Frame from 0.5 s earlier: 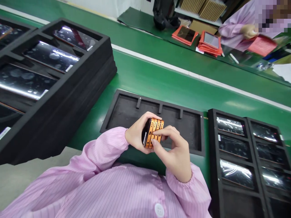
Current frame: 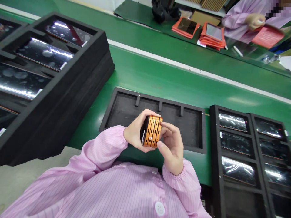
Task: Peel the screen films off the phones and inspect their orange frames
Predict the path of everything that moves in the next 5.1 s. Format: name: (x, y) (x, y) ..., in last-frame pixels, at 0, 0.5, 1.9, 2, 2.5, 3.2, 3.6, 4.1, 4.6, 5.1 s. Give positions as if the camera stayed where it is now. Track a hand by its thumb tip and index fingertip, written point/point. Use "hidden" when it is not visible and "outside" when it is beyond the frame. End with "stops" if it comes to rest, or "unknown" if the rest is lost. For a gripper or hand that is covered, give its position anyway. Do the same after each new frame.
pair of orange-framed phones: (149, 131) (149, 133) (149, 133) (149, 133) (150, 135) (152, 137) (155, 140) (151, 138) (150, 138) (151, 141)
pair of orange-framed phones: (156, 133) (158, 135) (159, 133) (159, 133) (161, 136) (163, 138) (170, 142) (194, 133) (177, 137) (182, 139)
left hand: (154, 153)/(159, 118) (148, 163)/(159, 119) (146, 163)/(159, 118) (146, 163)/(159, 118) (152, 158)/(161, 121) (152, 163)/(164, 122) (156, 158)/(168, 125) (154, 153)/(163, 123) (155, 153)/(161, 124) (154, 160)/(163, 128)
right hand: (159, 140)/(162, 124) (149, 149)/(163, 118) (149, 147)/(160, 117) (150, 147)/(161, 117) (151, 149)/(162, 120) (148, 155)/(165, 116) (156, 152)/(168, 121) (188, 141)/(213, 136) (167, 145)/(188, 146) (147, 151)/(168, 132)

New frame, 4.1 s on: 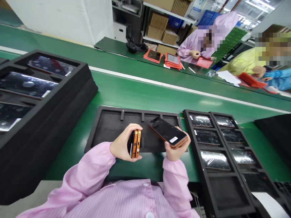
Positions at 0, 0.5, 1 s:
pair of orange-framed phones: (168, 133) (158, 140) (159, 139)
left hand: (140, 158)/(142, 130) (141, 158)/(141, 131) (141, 164)/(143, 133)
right hand: (165, 141)/(183, 133) (153, 150)/(169, 146) (135, 159)/(149, 136)

